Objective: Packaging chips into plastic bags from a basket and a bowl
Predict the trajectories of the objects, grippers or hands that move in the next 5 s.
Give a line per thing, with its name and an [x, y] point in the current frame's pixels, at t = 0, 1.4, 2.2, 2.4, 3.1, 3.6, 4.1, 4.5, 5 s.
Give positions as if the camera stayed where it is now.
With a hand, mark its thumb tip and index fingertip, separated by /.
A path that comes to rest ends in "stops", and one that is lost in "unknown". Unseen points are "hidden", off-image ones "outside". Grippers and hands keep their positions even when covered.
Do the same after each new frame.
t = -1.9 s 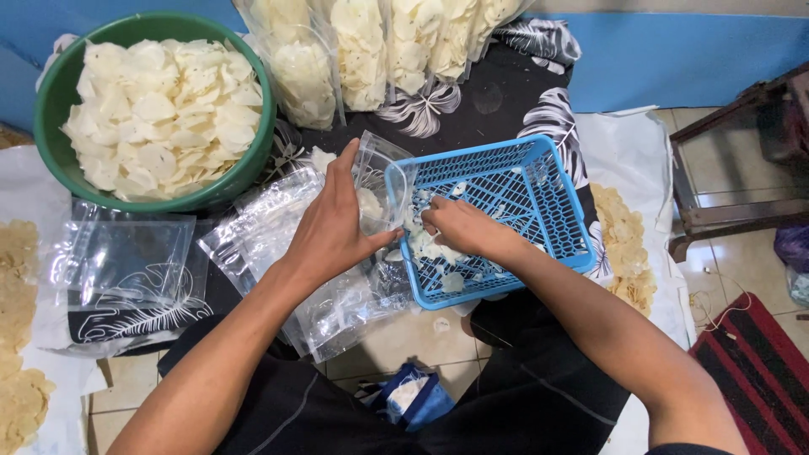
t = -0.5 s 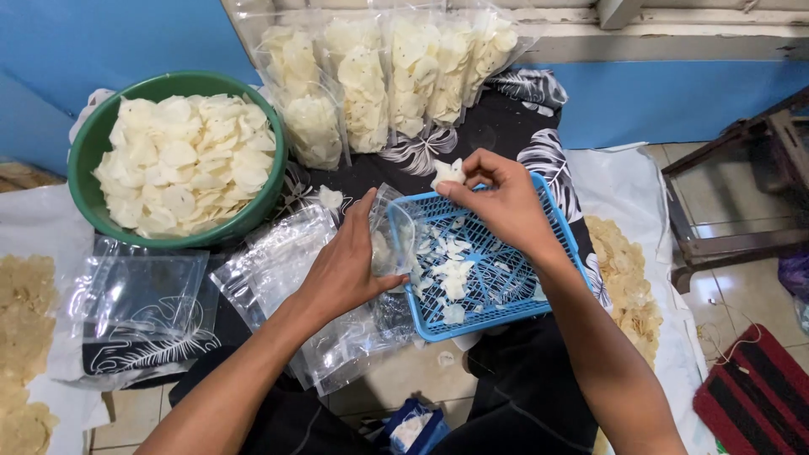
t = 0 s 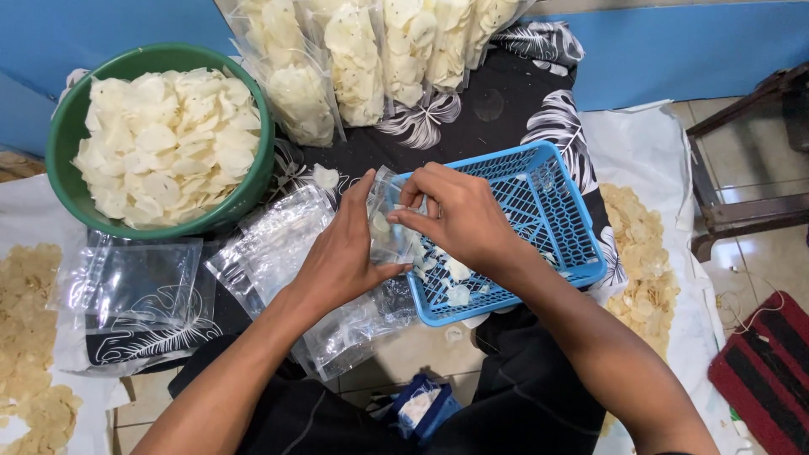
clear plastic bag partly filled with chips: [384, 222] [424, 148] [417, 148] stops
double handful of white chips: hidden hidden [162, 127] [166, 113] [176, 103] [123, 78] [196, 46] [518, 151] [479, 231]
left hand: [402, 266]/[372, 172] [400, 192]/[397, 129] [117, 119]/[130, 163] [128, 101]/[128, 140] [122, 97]/[138, 116] [76, 93]/[102, 85] [138, 54]/[161, 35] [510, 163]/[502, 142] [470, 232]/[477, 219]
right hand: [399, 213]/[403, 204] [476, 171]/[480, 170] [125, 111]/[183, 74] [133, 111]/[182, 80] [140, 105]/[177, 90] [112, 83]/[142, 73] [186, 46]/[210, 25] [529, 161]/[530, 149] [510, 224]/[514, 224]

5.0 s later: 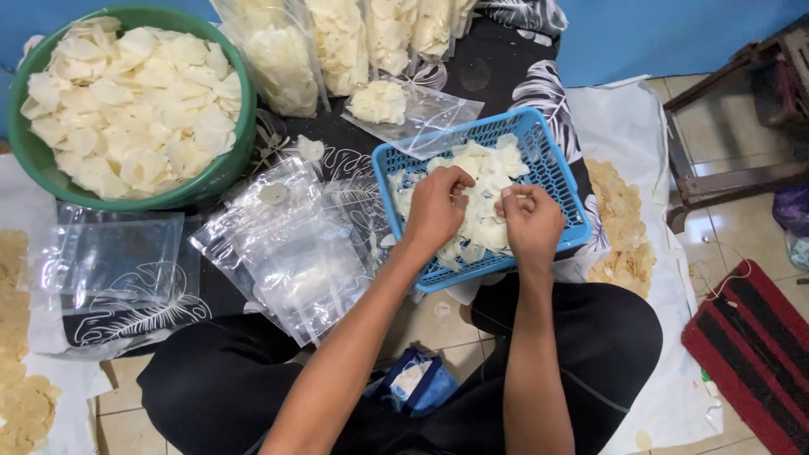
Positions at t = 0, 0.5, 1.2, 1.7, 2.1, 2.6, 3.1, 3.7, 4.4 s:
double handful of white chips: hidden hidden [122, 69] [126, 54] [117, 24] outside [352, 31] [479, 193] hidden
left hand: [464, 200]/[472, 187] [146, 44]/[97, 40] [90, 41]/[70, 39] [110, 37]/[105, 50] [107, 27]/[101, 32] outside [356, 40]/[330, 0] [469, 167]/[452, 160] [460, 162]/[443, 153]
right hand: [504, 192]/[507, 193] [261, 114]/[262, 98] [117, 62]/[185, 34] [106, 41]/[174, 37] [120, 27]/[157, 21] outside [375, 55]/[395, 24] [538, 171]/[509, 168] [511, 174]/[510, 159]

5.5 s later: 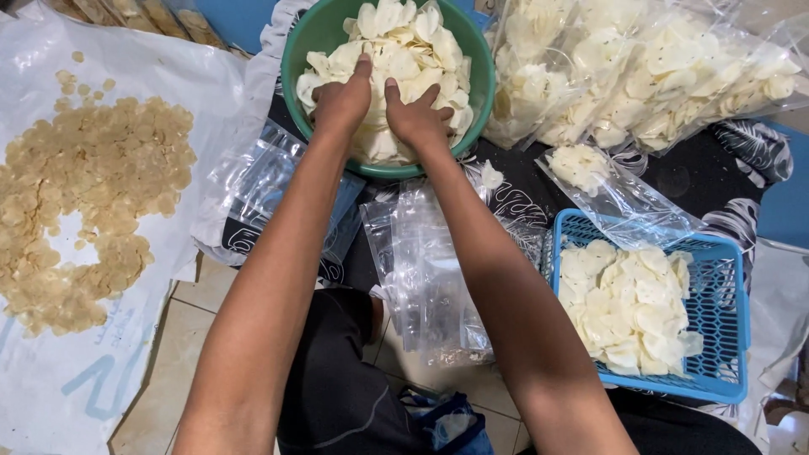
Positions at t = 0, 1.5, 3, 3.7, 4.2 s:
double handful of white chips: [379, 91] [637, 148] hidden hidden hidden
left hand: [363, 57]/[322, 99] [656, 157]/[598, 120] [417, 60]/[380, 39] [373, 46]/[337, 58] [381, 44]/[349, 62]
right hand: [391, 81]/[439, 87] [669, 149]/[678, 125] [480, 133]/[494, 106] [391, 54]/[432, 55] [388, 48]/[430, 59]

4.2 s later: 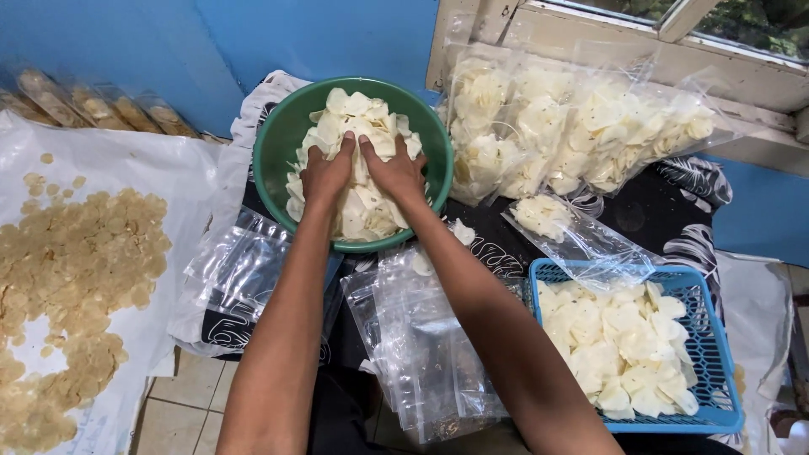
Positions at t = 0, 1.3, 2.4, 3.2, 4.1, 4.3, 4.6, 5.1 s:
clear plastic bag partly filled with chips: [576, 239] [576, 239] [576, 239] [576, 239] [558, 234] [549, 226] [566, 235] [533, 250]
double handful of white chips: [362, 142] [437, 98] [642, 324] hidden hidden hidden hidden hidden
left hand: [350, 133]/[322, 148] [442, 106]/[397, 88] [640, 346]/[619, 298] [632, 300]/[612, 265] [520, 288]/[532, 238] [532, 291]/[558, 253] [555, 319]/[584, 213] [541, 284]/[555, 205]
right hand: [357, 137]/[396, 138] [451, 105]/[460, 95] [653, 327]/[690, 324] [697, 321]/[701, 297] [605, 261]/[615, 270] [602, 252]/[614, 249] [622, 262]/[618, 244] [612, 296]/[607, 285]

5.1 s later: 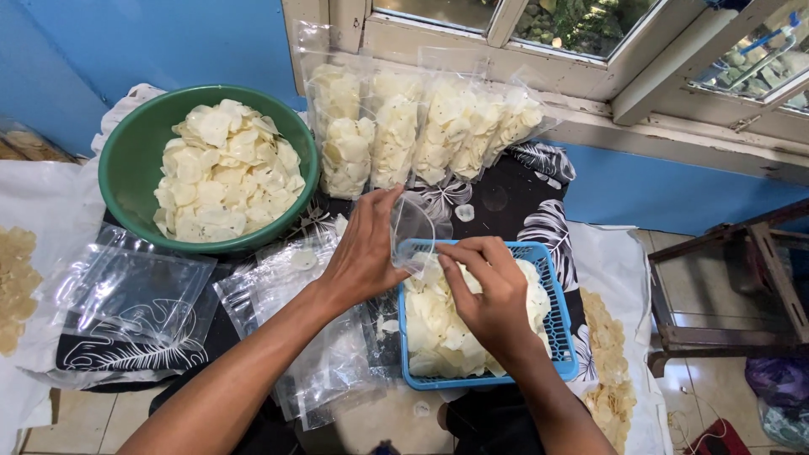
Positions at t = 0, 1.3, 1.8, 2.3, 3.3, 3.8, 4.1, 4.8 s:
clear plastic bag partly filled with chips: [410, 233] [372, 245] [401, 259] [411, 256] [414, 255] [411, 258] [412, 258] [402, 254]
small pinch of white chips: hidden hidden [484, 276] [470, 239] [459, 248] [454, 238] hidden hidden
left hand: [410, 260]/[401, 184] [378, 281]/[365, 225] [392, 295]/[395, 230] [401, 291]/[405, 226] [404, 291]/[413, 234] [402, 294]/[411, 231] [402, 294]/[411, 231] [397, 288]/[400, 227]
right hand: [443, 255]/[436, 246] [476, 311]/[471, 274] [493, 280]/[490, 272] [484, 250]/[483, 242] [455, 253]/[447, 232] [459, 249]/[454, 222] [454, 254]/[451, 237] [461, 296]/[454, 270]

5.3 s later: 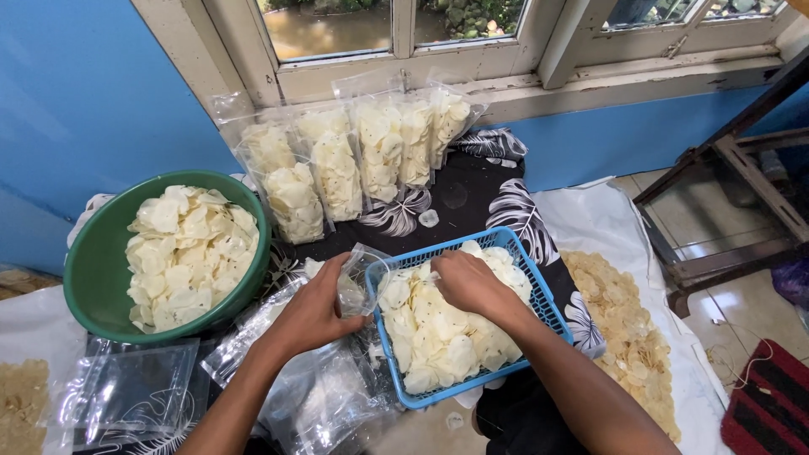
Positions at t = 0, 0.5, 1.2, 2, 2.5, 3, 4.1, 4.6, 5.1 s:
small pinch of white chips: hidden [423, 282] [398, 254] [395, 259] [386, 259] hidden hidden hidden hidden
small pinch of white chips: hidden hidden hidden hidden hidden hidden [431, 267] [394, 262] hidden
right hand: [442, 278]/[434, 270] [432, 298]/[421, 282] [407, 247]/[403, 233] [389, 267]/[390, 251] [391, 268]/[385, 239] [414, 249]/[406, 245] [437, 269]/[435, 269] [404, 259]/[400, 244] [391, 268]/[384, 260]

